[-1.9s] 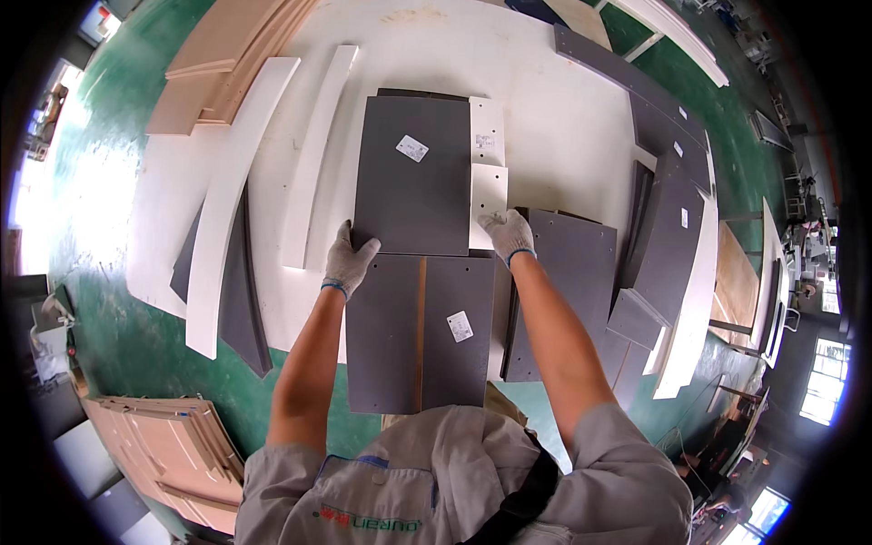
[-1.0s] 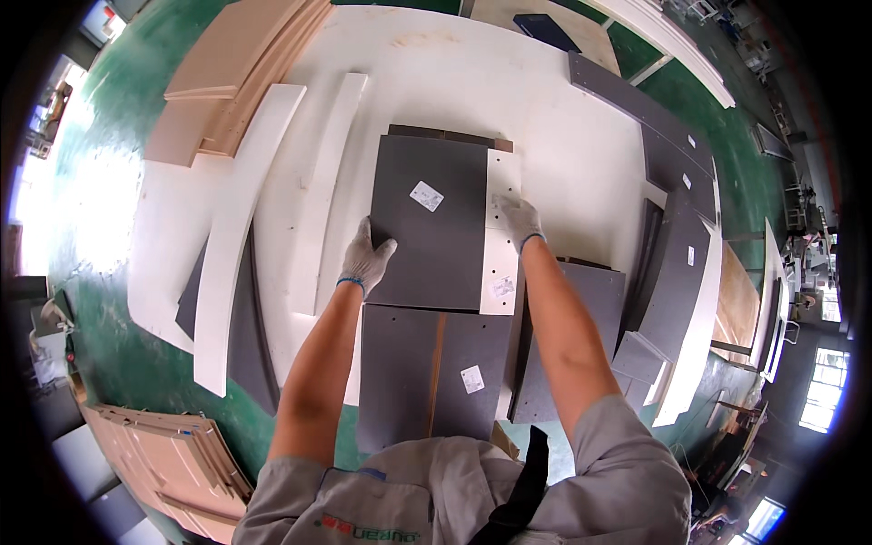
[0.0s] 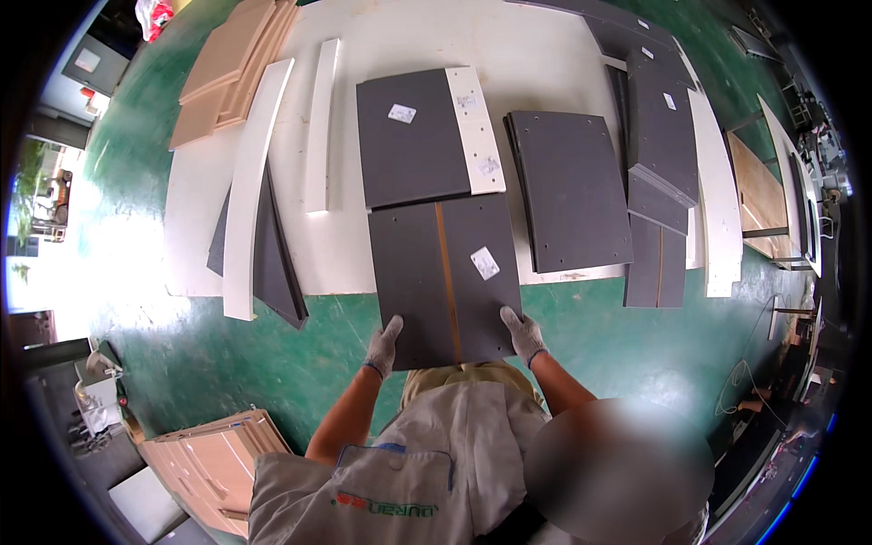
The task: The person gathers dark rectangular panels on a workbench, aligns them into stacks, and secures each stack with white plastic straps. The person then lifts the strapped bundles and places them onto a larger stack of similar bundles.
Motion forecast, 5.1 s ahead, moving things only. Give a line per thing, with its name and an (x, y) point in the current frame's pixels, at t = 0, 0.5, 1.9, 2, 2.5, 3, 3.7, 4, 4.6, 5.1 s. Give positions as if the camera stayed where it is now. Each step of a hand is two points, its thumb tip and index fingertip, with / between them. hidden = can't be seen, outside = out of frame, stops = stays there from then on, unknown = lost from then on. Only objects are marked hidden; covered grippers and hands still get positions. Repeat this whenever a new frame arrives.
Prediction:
stack of dark grey panels with white strips: (437, 207) (443, 262) (596, 323) (616, 345) (617, 404) (568, 420) (510, 406) (515, 428) (519, 441) (527, 436)
left hand: (398, 316)/(408, 321) (378, 318)/(398, 316) (492, 281)/(514, 273) (531, 285)/(544, 280) (629, 320)/(613, 333) (612, 380)/(594, 384) (562, 401)/(546, 401) (563, 439)/(550, 435) (586, 452)/(573, 436) (601, 379)/(587, 382)
right hand: (503, 312)/(505, 316) (510, 304)/(499, 296) (580, 440)/(587, 400) (574, 451)/(586, 414) (547, 434)/(553, 426) (523, 390)/(526, 396) (495, 356)/(497, 358) (515, 376)/(515, 380) (516, 396)/(514, 399) (519, 398)/(520, 402)

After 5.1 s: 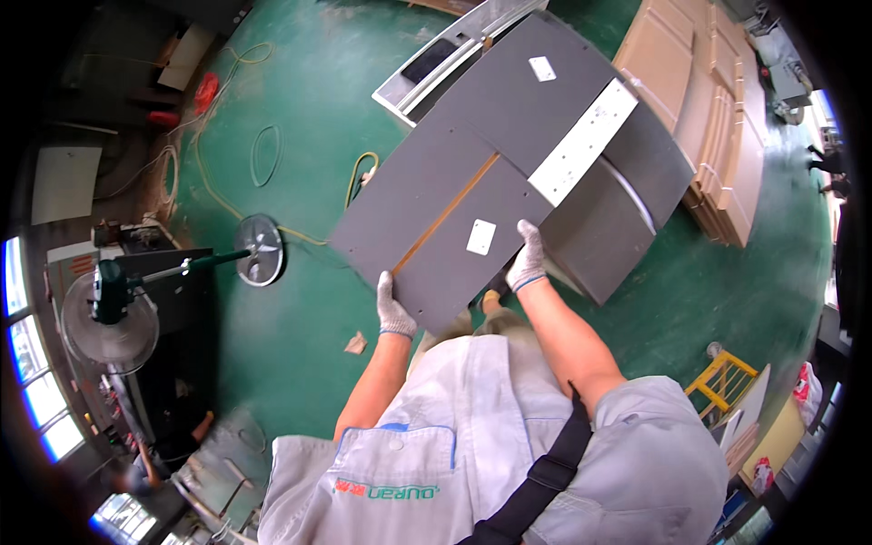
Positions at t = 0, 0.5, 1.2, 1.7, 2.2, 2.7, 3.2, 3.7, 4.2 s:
stack of dark grey panels with white strips: (488, 163) (496, 154) (488, 161) (465, 163) (460, 167) (467, 163) (458, 166) (480, 188) (480, 190)
white plastic strap: (629, 195) (629, 195) (629, 195) (629, 195) (613, 202) (792, 173) (716, 146) (571, 61) (623, 122)
left hand: (384, 275)/(401, 265) (396, 281)/(418, 271) (391, 301)/(406, 295) (361, 296)/(377, 289) (363, 292)/(380, 285) (362, 286)/(381, 272) (373, 288)/(392, 282) (377, 312)/(391, 306) (378, 318)/(390, 313)
right hand: (521, 222)/(508, 215) (528, 224)/(525, 235) (579, 139)/(581, 147) (571, 152)/(566, 159) (672, 219)/(666, 222) unknown

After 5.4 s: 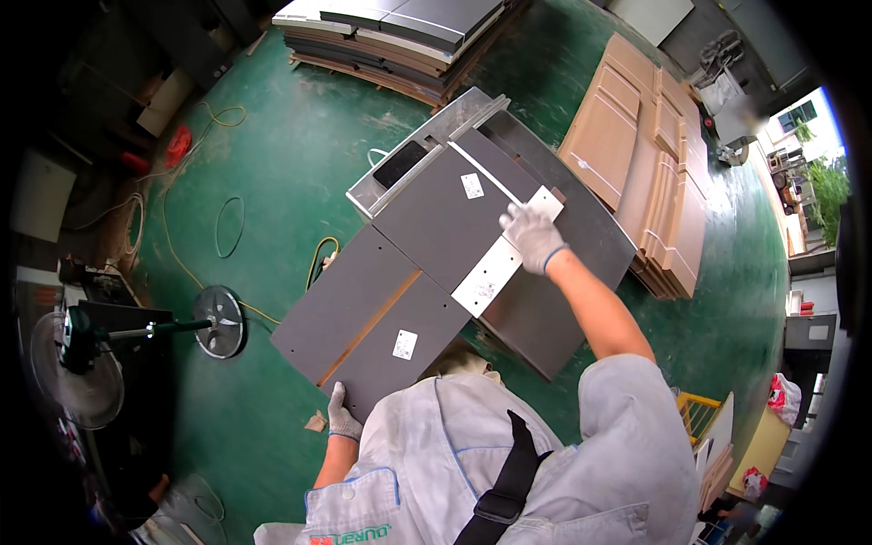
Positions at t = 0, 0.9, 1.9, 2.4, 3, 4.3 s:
stack of dark grey panels with white strips: (422, 270) (421, 260) (428, 266) (437, 244) (452, 223) (476, 212)
white plastic strap: hidden hidden hidden (608, 314) (567, 287) (561, 182)
left hand: (340, 381)/(354, 377) (323, 359)/(336, 358) (340, 378)/(359, 373) (344, 333)/(360, 331) (363, 309)/(378, 310) (399, 90)/(401, 85)
right hand: (522, 238)/(509, 217) (494, 265)/(492, 233) (512, 260)/(506, 230) (521, 237)/(517, 209) (607, 312)/(599, 315) (665, 315)/(667, 306)

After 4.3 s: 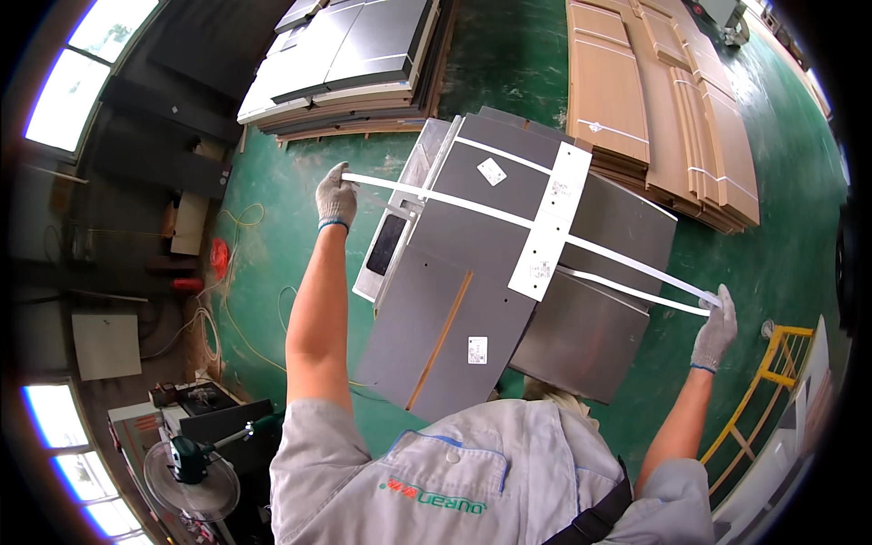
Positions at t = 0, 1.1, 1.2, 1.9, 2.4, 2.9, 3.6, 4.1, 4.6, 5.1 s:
stack of dark grey panels with white strips: (471, 262) (471, 262) (471, 262) (474, 270) (468, 265) (483, 266) (489, 266) (509, 210) (494, 218) (494, 218)
white plastic strap: (531, 225) (586, 239) (593, 245) (498, 165) stops
white plastic strap: hidden hidden hidden hidden hidden hidden hidden (622, 298) (608, 293) (492, 234)
left hand: (347, 175)/(349, 166) (392, 276)/(354, 266) (382, 352)/(344, 344) (402, 314)/(375, 291) (375, 352)/(393, 349) (378, 353)/(391, 356) (383, 349)/(393, 353) (393, 310)/(401, 319) (457, 306)/(463, 295) (342, 190)/(342, 175)
right hand: (719, 301)/(721, 285) (709, 306)/(710, 300) (656, 320)/(659, 321) (498, 337)/(513, 337) (471, 377)/(481, 376) (481, 390)/(489, 388) (493, 393)/(494, 384) (565, 343)/(582, 343) (658, 246)/(653, 244) (636, 287)/(639, 261)

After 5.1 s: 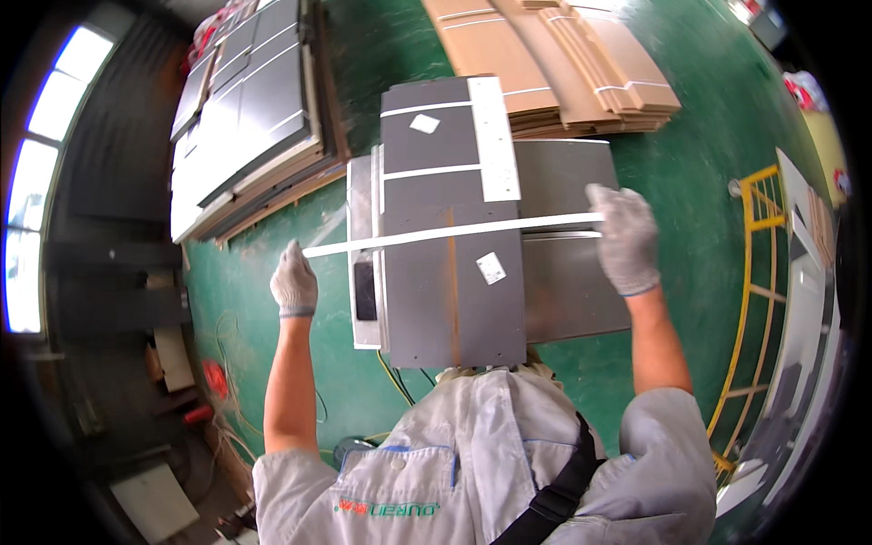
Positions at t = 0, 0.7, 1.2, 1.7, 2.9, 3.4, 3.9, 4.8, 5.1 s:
stack of dark grey panels with white strips: (451, 215) (451, 215) (451, 215) (452, 218) (449, 214) (454, 212) (455, 183) (442, 145) (445, 137)
white plastic strap: (456, 230) (498, 227) (515, 230) (376, 145) stops
white plastic strap: hidden hidden hidden hidden hidden hidden hidden (605, 221) (375, 80)
left hand: (303, 255)/(297, 241) (354, 243)/(354, 240) (444, 352)/(444, 317) (444, 350)/(456, 320) (423, 337)/(434, 345) (420, 339)/(431, 347) (419, 302)/(428, 307) (413, 261)/(421, 282) (419, 256)/(427, 278)
right hand: (603, 211)/(594, 188) (698, 210)/(702, 194) (692, 220)/(697, 208) (508, 328)/(525, 327) (522, 323)/(526, 322) (527, 330)/(520, 334) (523, 293)/(517, 301) (665, 156)/(663, 153) (415, 163)/(409, 153)

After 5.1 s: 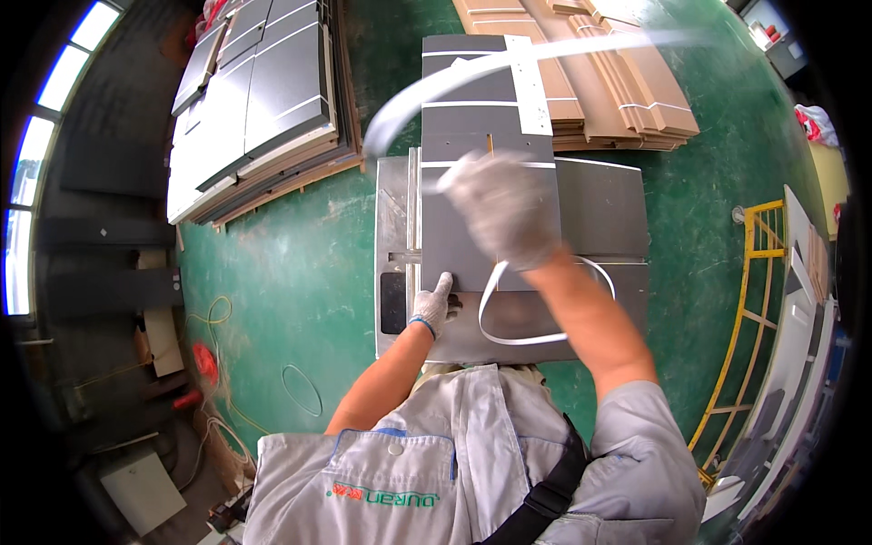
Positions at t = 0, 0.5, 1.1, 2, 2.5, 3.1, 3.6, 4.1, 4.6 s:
white plastic strap: (443, 89) (442, 257) (414, 245) (513, 262) (483, 248) (497, 254) stops
left hand: (449, 273)/(454, 295) (425, 278)/(416, 277) (261, 228)/(267, 236) (435, 266)/(415, 261) (433, 269)/(413, 275) (431, 267)/(414, 276) (270, 318)/(269, 317) (273, 219)/(275, 226) (412, 65)/(404, 56)
right hand: (485, 195)/(479, 182) (454, 255)/(450, 245) (455, 249)/(455, 237) (464, 246)/(461, 235) (553, 236)/(549, 215) (474, 276)/(484, 268) (471, 268)/(502, 267) (473, 250)/(503, 271) (489, 263)/(505, 306)

